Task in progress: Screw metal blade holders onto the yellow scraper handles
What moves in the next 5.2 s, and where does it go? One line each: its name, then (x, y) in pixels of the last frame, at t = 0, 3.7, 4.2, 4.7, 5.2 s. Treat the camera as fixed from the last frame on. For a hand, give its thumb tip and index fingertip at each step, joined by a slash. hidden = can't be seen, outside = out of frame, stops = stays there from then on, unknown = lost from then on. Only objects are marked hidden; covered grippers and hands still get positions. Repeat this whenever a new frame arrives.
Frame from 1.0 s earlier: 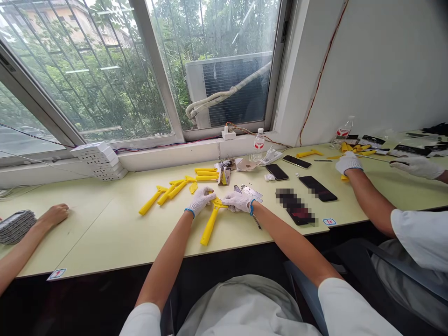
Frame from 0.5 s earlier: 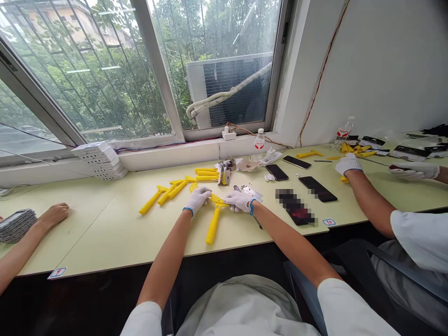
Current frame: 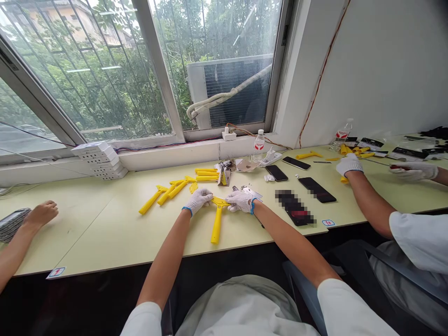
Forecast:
yellow scraper handle: (218, 221) (207, 213) (207, 214) (209, 216) (209, 219)
left hand: (215, 196)/(212, 197) (219, 198)/(218, 201) (221, 199)/(218, 202) (223, 204)/(222, 208) (224, 208)/(224, 211)

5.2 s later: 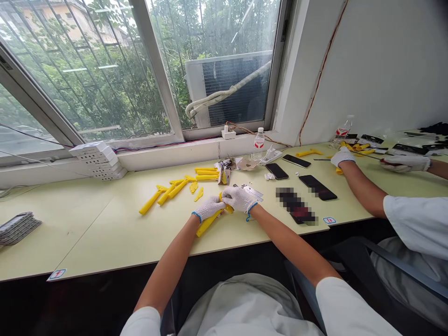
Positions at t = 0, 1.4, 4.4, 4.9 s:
yellow scraper handle: (210, 218) (215, 242) (214, 226) (209, 220)
left hand: (225, 207)/(224, 210) (227, 226)/(227, 231) (222, 221)/(230, 216) (223, 218)/(227, 213)
right hand: (225, 199)/(224, 199) (228, 215)/(226, 208) unknown

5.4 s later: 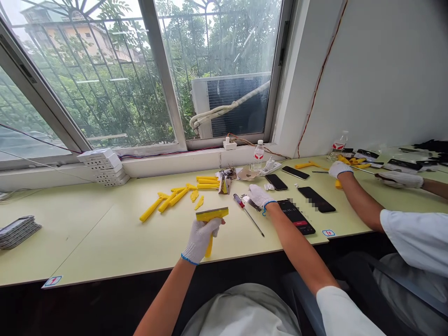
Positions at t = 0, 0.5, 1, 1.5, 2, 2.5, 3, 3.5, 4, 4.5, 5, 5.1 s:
yellow scraper handle: (211, 232) (218, 240) (219, 243) (220, 245) (219, 248) stops
left hand: (220, 219)/(221, 219) (222, 217)/(219, 217) (225, 219)/(224, 218) (228, 221)/(226, 223) (230, 226)/(229, 227) (231, 228)/(230, 229) stops

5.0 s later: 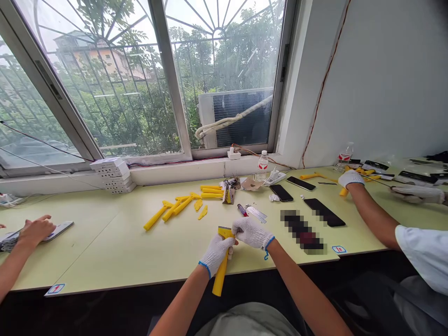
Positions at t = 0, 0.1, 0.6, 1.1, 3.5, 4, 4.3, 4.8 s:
yellow scraper handle: (222, 263) (222, 263) (222, 264) (222, 263) (224, 254) stops
red and purple handled screwdriver: (249, 219) (249, 219) (249, 219) (249, 219) (253, 211) (267, 211) (260, 214) (256, 216)
left hand: (237, 242)/(236, 241) (237, 242)/(237, 241) (237, 242)/(237, 242) (236, 242)/(237, 242) (233, 233)/(231, 233) stops
right hand: (239, 235)/(234, 236) (239, 235)/(234, 236) (239, 235)/(234, 237) (240, 236)/(235, 237) (252, 207)/(250, 204) (272, 199)/(273, 201) (258, 209)/(262, 208) (253, 211)/(255, 211)

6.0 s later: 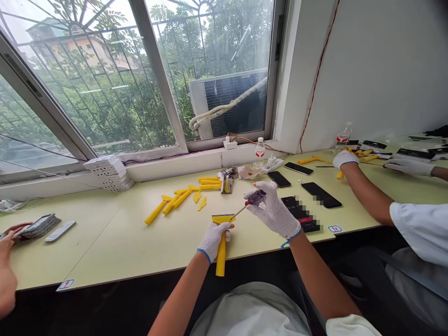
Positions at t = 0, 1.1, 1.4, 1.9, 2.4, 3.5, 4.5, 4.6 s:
right hand: (249, 207)/(253, 188) (261, 198)/(260, 196) (266, 206)/(261, 206) (262, 207)/(258, 199) (258, 201)/(263, 200) (257, 208)/(255, 200) (259, 201)/(260, 195) (263, 202)/(257, 195)

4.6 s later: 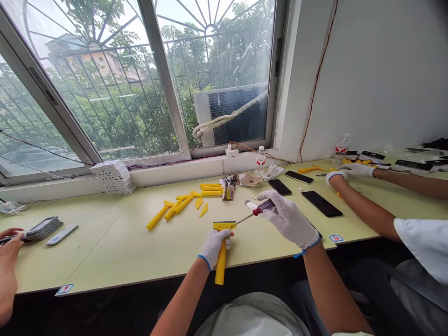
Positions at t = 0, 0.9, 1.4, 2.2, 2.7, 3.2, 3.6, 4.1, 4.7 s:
right hand: (265, 207)/(259, 200) (266, 211)/(258, 203) (260, 210)/(258, 205) (261, 213)/(256, 208) (259, 212)/(258, 204) (262, 212)/(257, 205) (258, 217)/(256, 209) (263, 214)/(257, 207) (256, 214)/(261, 213)

